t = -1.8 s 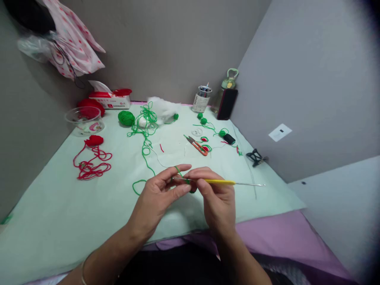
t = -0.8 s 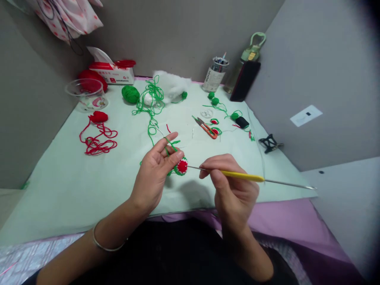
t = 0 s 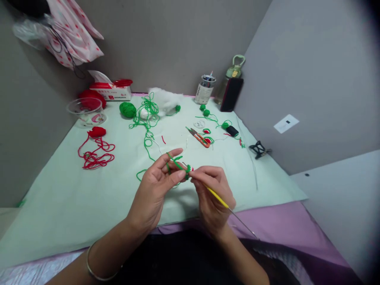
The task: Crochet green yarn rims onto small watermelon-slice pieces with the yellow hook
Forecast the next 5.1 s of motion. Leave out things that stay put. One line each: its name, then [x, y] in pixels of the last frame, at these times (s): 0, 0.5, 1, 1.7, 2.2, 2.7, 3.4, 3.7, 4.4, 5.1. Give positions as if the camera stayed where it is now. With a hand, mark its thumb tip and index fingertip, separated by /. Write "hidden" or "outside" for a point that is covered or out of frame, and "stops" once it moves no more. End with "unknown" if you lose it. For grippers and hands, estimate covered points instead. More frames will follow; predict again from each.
yellow-handled crochet hook: [218, 198] [219, 195] [217, 185] [204, 177] [203, 167] [224, 165] [216, 185] [154, 187] [132, 170] [115, 159]
crocheted watermelon piece: [186, 172] [184, 173] [183, 175] [184, 186] [185, 173] [178, 173] [184, 172] [169, 167] [133, 146] [106, 124]
orange thread snips: [199, 138] [199, 138] [199, 138] [199, 138] [199, 138] [199, 138] [199, 138] [199, 138] [197, 134] [168, 145]
green yarn strand: [148, 149] [146, 149] [142, 148] [144, 148] [144, 148] [145, 149] [143, 144] [144, 141] [150, 159] [151, 150]
left hand: [188, 169]/[182, 150] [181, 164]/[180, 153] [181, 171]/[183, 160] [193, 185]/[184, 149] [186, 170]/[184, 149] [179, 172]/[186, 153] [182, 163]/[185, 150] [171, 155]/[173, 145] [139, 139]/[148, 127] [108, 125]/[123, 108]
right hand: [195, 178]/[189, 173] [199, 182]/[194, 175] [200, 179]/[194, 174] [200, 177]/[191, 178] [199, 164]/[193, 165] [217, 163]/[211, 168] [193, 175]/[186, 169] [185, 168]/[169, 159] [200, 135]/[196, 138] [150, 149]/[158, 159]

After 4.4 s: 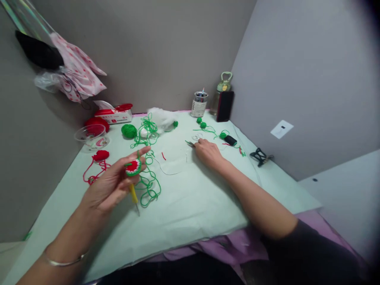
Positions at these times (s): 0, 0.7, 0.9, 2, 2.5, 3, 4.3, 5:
yellow-handled crochet hook: [133, 192] [117, 182] [97, 181] [151, 206] [171, 219] [210, 191] [216, 193] [213, 182]
crocheted watermelon piece: [133, 167] [107, 150] [80, 149] [147, 169] [171, 179] [183, 187] [187, 187] [198, 198]
orange thread snips: [195, 146] [166, 162] [184, 149] [142, 186] stops
green yarn strand: [149, 178] [150, 170] [152, 167] stops
left hand: [138, 160]/[146, 147] [109, 150]/[123, 133] [82, 150]/[101, 130] [140, 165]/[150, 156] [168, 173]/[169, 168] [181, 182]/[181, 174] [189, 185]/[189, 181] [191, 188]/[188, 193]
right hand: [199, 148]/[195, 150] [149, 169]/[158, 176] [173, 152]/[177, 158] [147, 211]/[131, 210] [174, 213]/[163, 211] [192, 185]/[182, 180] [194, 185]/[193, 180] [200, 190]/[205, 189]

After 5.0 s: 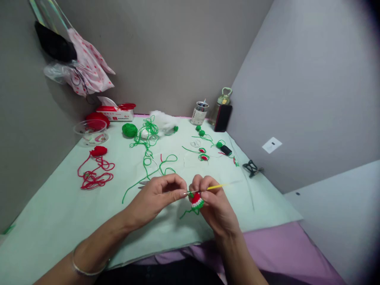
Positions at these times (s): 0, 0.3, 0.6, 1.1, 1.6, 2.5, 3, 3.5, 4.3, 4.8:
yellow-handled crochet hook: [212, 188] [209, 190] [211, 192] [213, 186] [206, 197] [207, 198] [209, 203] [215, 202] [217, 211] [222, 209]
crocheted watermelon piece: [197, 201] [192, 201] [197, 206] [190, 189] [180, 192] [184, 187] [183, 191] [188, 193] [189, 196] [192, 200]
left hand: [191, 192]/[188, 196] [184, 184]/[179, 191] [179, 179]/[180, 175] [164, 177]/[164, 171] [175, 185]/[175, 186] [183, 189]/[181, 182] [180, 184]/[181, 188] [164, 167]/[170, 183] [191, 194]/[194, 175] [192, 196]/[188, 168]
right hand: [200, 193]/[203, 194] [196, 193]/[200, 194] [199, 198]/[203, 197] [195, 183]/[197, 181] [180, 195]/[183, 187] [185, 187]/[186, 184] [186, 192]/[182, 191] [191, 192]/[194, 193] [191, 198]/[193, 193] [200, 203]/[197, 196]

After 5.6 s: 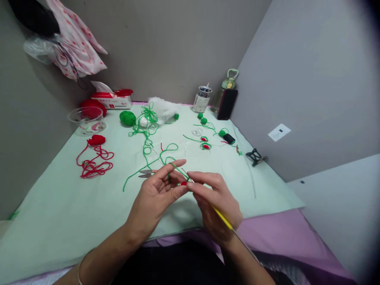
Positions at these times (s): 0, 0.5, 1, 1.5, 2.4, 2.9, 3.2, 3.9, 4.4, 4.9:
yellow-handled crochet hook: [220, 215] [215, 236] [223, 241] [225, 238] [207, 233] [194, 228] [219, 227] [200, 230] [226, 217] [230, 197]
crocheted watermelon piece: [185, 184] [178, 180] [179, 182] [179, 180] [176, 178] [178, 179] [179, 181] [186, 189] [178, 185] [175, 182]
left hand: [191, 184]/[186, 162] [178, 181]/[175, 158] [173, 184]/[179, 167] [171, 184]/[182, 173] [172, 182]/[176, 166] [179, 178]/[175, 162] [182, 182]/[180, 164] [186, 185]/[186, 164] [179, 186]/[177, 158] [175, 182]/[180, 162]
right hand: [195, 191]/[184, 186] [194, 210]/[181, 199] [196, 212]/[184, 203] [193, 209]/[179, 204] [180, 205]/[172, 199] [181, 203]/[168, 201] [190, 205]/[179, 198] [185, 203]/[173, 203] [196, 200]/[184, 195] [204, 190]/[195, 187]

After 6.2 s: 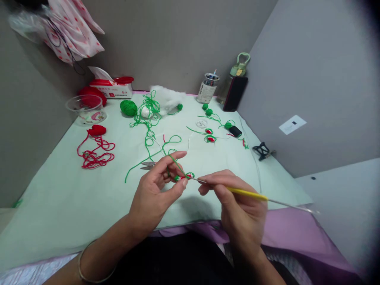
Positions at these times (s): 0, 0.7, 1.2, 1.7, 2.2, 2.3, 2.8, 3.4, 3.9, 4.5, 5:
yellow-handled crochet hook: [243, 192] [224, 241] [223, 224] [221, 240] [226, 246] [227, 249] [231, 250] [214, 234] [219, 230] [218, 205] [221, 204]
crocheted watermelon piece: [186, 177] [188, 176] [198, 184] [196, 184] [185, 177] [184, 177] [188, 181] [196, 191] [195, 185] [190, 176] [193, 178]
left hand: [189, 177]/[186, 155] [191, 179]/[185, 153] [197, 184]/[193, 158] [197, 184]/[187, 151] [184, 179]/[177, 152] [183, 180]/[176, 155] [185, 184]/[183, 158] [197, 193]/[194, 158] [198, 183]/[188, 155] [189, 180]/[177, 155] [197, 180]/[183, 155]
right hand: [214, 184]/[206, 181] [202, 210]/[190, 198] [205, 195]/[193, 189] [199, 204]/[188, 202] [195, 205]/[187, 204] [197, 210]/[188, 209] [196, 207]/[187, 205] [198, 205]/[185, 212] [200, 201]/[188, 200] [212, 200]/[203, 187] [199, 192]/[201, 190]

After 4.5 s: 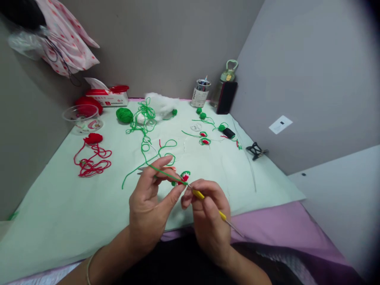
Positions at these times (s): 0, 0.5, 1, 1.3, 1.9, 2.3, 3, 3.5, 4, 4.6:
yellow-handled crochet hook: [209, 204] [213, 204] [211, 205] [212, 206] [206, 213] [216, 203] [222, 209] [226, 206] [227, 188] [221, 185]
crocheted watermelon piece: [182, 179] [185, 180] [190, 179] [189, 178] [188, 179] [186, 181] [180, 178] [177, 181] [181, 184] [187, 187]
left hand: [182, 182]/[169, 159] [190, 182]/[176, 159] [188, 181]/[181, 159] [190, 179]/[180, 158] [187, 180]/[178, 157] [186, 180]/[180, 157] [182, 180]/[176, 157] [178, 184]/[179, 165] [181, 186]/[186, 171] [186, 186]/[189, 172]
right hand: [203, 201]/[195, 188] [192, 193]/[194, 191] [191, 192]/[193, 186] [192, 191]/[189, 185] [192, 192]/[185, 185] [193, 192]/[184, 186] [198, 196]/[187, 191] [202, 198]/[191, 194] [212, 186]/[203, 184] [203, 181]/[193, 179]

